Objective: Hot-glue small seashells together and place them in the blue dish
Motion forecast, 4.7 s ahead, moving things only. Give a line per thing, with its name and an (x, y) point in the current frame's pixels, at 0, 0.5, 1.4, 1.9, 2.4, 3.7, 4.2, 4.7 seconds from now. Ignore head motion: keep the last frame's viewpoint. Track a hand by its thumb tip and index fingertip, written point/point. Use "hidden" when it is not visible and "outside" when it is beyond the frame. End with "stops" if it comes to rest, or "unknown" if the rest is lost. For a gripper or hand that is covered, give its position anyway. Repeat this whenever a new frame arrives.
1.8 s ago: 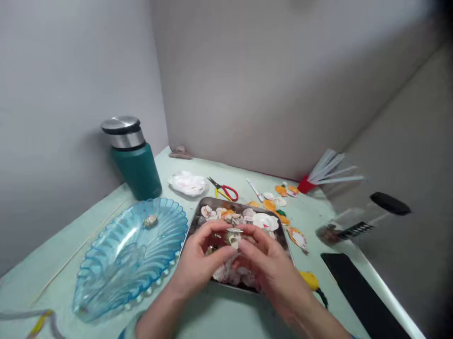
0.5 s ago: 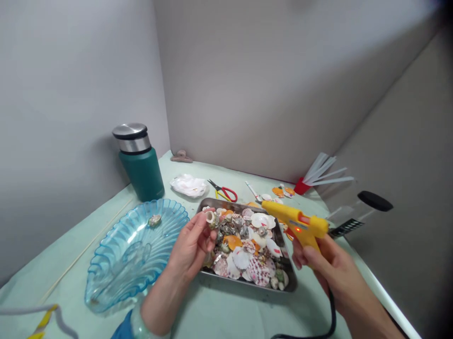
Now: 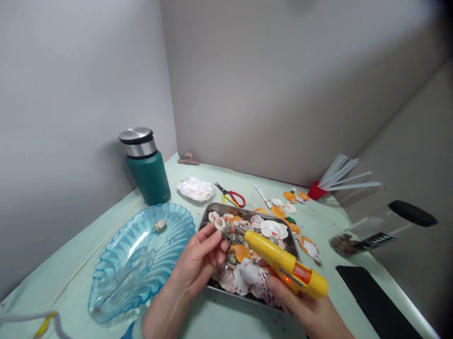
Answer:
yellow hot glue gun: (285, 265) (279, 268) (276, 272) (275, 272) (277, 271) (269, 288) (270, 288) (276, 282)
small green and white seashell cluster: (222, 226) (225, 227) (225, 226) (225, 227) (226, 229) (230, 234) stops
left hand: (224, 232)/(227, 221) (224, 233)/(226, 225) (223, 230)/(226, 225) (226, 234)/(226, 222) (226, 234)/(224, 221) (225, 230)/(233, 238) (225, 229)/(229, 242) (225, 229)/(229, 242)
right hand: (267, 277)/(261, 265) (261, 280)/(258, 267) (257, 283)/(253, 274) (257, 284)/(254, 275) (259, 281)/(257, 271) (267, 296)/(262, 265) (270, 299)/(265, 263) (274, 286)/(269, 261)

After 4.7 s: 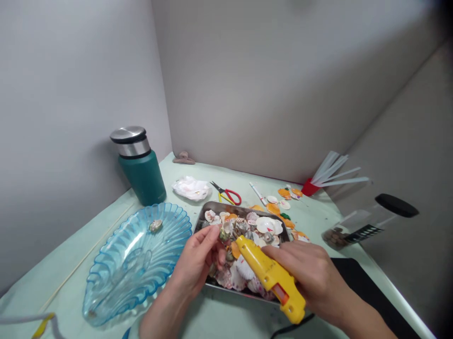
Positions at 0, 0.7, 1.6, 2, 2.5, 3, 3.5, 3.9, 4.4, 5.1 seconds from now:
yellow hot glue gun: (270, 275) (270, 282) (259, 276) (261, 276) (267, 278) (270, 279) (272, 267) (267, 275) (264, 262) (264, 265)
left hand: (221, 226)/(226, 239) (221, 228)/(228, 245) (219, 226)/(226, 229) (219, 226)/(226, 226) (225, 236)/(224, 221) (226, 236)/(226, 222) (224, 233)/(223, 220) (227, 235)/(225, 222) (221, 229)/(218, 220) (234, 244)/(226, 227)
right hand: (269, 279)/(264, 256) (279, 259)/(268, 254) (255, 284)/(251, 263) (254, 283)/(252, 270) (258, 287)/(264, 286) (264, 291)/(262, 284) (267, 278)/(260, 264) (258, 282)/(260, 280) (272, 268)/(262, 260) (361, 297)/(375, 278)

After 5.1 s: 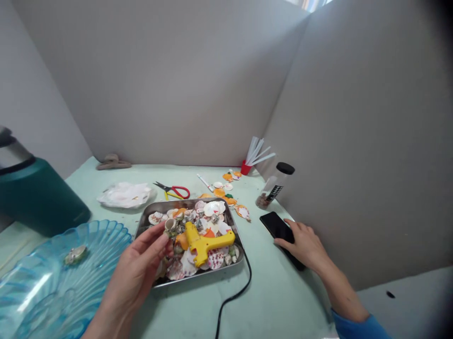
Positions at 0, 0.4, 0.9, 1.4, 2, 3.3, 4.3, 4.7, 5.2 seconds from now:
yellow hot glue gun: (205, 244) (205, 244) (205, 244) (200, 236) (214, 217) (209, 227) (206, 235) (206, 239) (207, 242)
small green and white seashell cluster: (171, 228) (170, 228) (170, 225) (166, 224) (163, 217) (168, 223) stops
left hand: (172, 237)/(166, 224) (172, 237)/(166, 224) (169, 234)/(165, 224) (166, 234)/(162, 222) (162, 224)/(158, 214) (165, 228)/(166, 216) (166, 228)/(169, 221) stops
right hand: (278, 236)/(284, 220) (278, 238)/(286, 223) (250, 237)/(246, 221) (215, 242)/(207, 232) (203, 233)/(200, 231) (201, 240)/(198, 243) (197, 249)/(199, 249) (199, 251)/(198, 246) (198, 253)/(195, 245)

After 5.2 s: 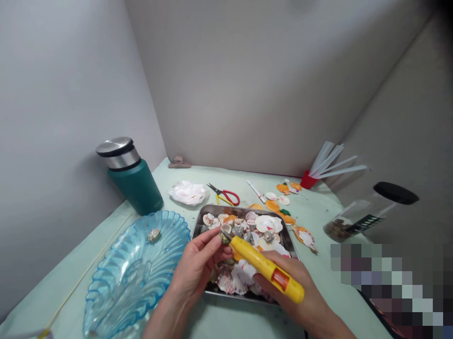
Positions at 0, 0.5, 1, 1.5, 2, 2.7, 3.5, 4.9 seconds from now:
yellow hot glue gun: (267, 268) (269, 271) (273, 264) (277, 261) (277, 261) (277, 261) stops
left hand: (224, 238)/(225, 229) (224, 239)/(228, 233) (225, 242)/(229, 234) (223, 242)/(231, 237) (222, 241)/(228, 234) (222, 238)/(226, 232) (222, 238)/(224, 230) (217, 234)/(220, 230)
right hand: (255, 276)/(250, 265) (257, 278)/(254, 270) (260, 275)/(258, 272) (263, 275)/(259, 268) (263, 274)/(261, 272) stops

